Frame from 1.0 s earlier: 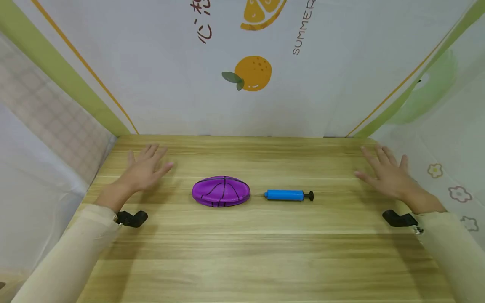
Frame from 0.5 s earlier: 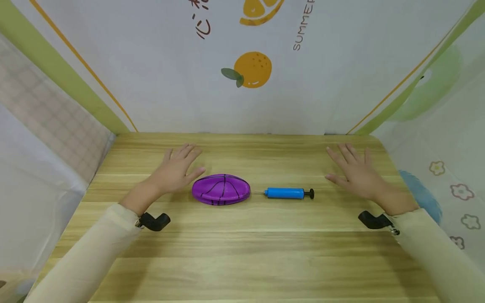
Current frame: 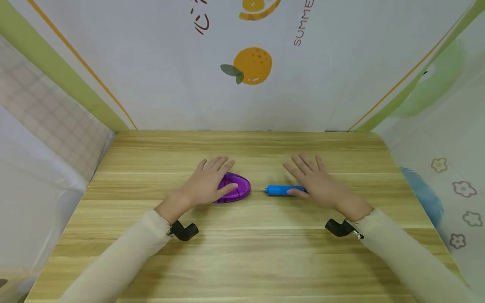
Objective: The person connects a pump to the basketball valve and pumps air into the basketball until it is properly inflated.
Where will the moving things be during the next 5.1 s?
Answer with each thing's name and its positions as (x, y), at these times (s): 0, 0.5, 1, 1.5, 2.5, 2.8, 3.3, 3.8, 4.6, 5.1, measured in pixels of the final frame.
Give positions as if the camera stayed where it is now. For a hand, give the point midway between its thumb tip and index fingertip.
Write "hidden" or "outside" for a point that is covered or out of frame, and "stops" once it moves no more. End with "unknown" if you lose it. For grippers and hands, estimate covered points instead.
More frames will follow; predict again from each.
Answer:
blue hand pump: (286, 191) (286, 191) (284, 191) (286, 189) (290, 183) (289, 182) (287, 185) stops
left hand: (231, 173) (239, 181) (240, 185) (238, 185) (234, 177) (235, 177) (237, 183) (240, 182) stops
right hand: (284, 178) (271, 188) (270, 189) (271, 188) (270, 182) (269, 181) (266, 184) stops

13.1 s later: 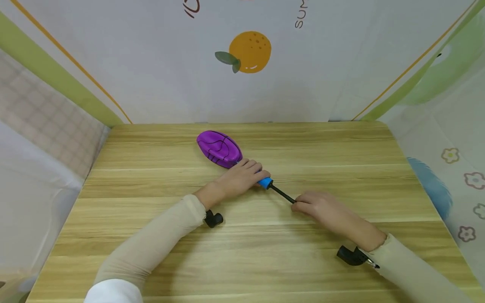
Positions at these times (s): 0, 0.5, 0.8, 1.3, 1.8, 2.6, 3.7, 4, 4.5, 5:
blue hand pump: (255, 174) (254, 172) (255, 169) (254, 169) (254, 167) (251, 167) (252, 167) (251, 167) stops
left hand: (263, 181) (261, 177) (261, 175) (261, 174) (259, 171) (257, 172) stops
right hand: (293, 211) (300, 215) (296, 205) (278, 192) (274, 188) (300, 205) (274, 189) (269, 187) (275, 193) (291, 205)

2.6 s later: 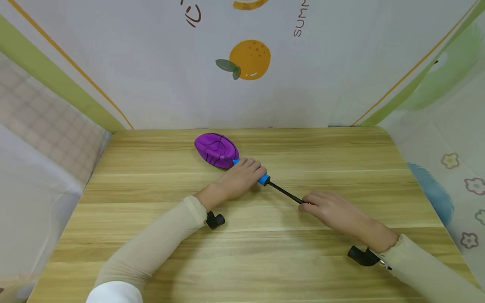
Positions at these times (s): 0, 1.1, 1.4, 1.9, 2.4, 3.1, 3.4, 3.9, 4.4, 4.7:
right hand: (300, 210) (274, 194) (269, 192) (275, 198) (291, 210) (286, 207) (279, 200) (270, 193) (272, 193) (282, 200)

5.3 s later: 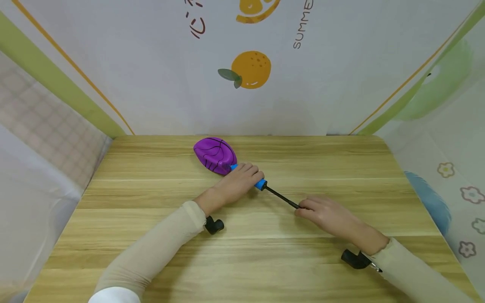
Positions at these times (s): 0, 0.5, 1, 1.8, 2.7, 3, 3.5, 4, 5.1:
right hand: (297, 215) (292, 209) (282, 200) (270, 195) (296, 211) (296, 211) (282, 207) (268, 198) (287, 210)

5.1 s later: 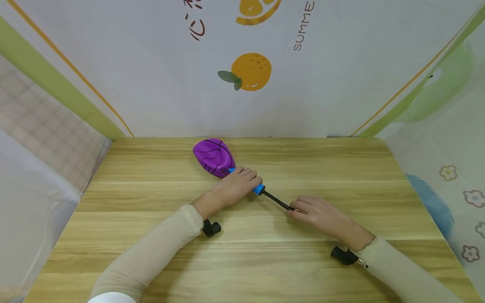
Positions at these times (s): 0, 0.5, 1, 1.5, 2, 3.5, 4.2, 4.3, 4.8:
right hand: (288, 213) (294, 216) (280, 207) (266, 199) (271, 204) (276, 208) (266, 200) (267, 201) (281, 210)

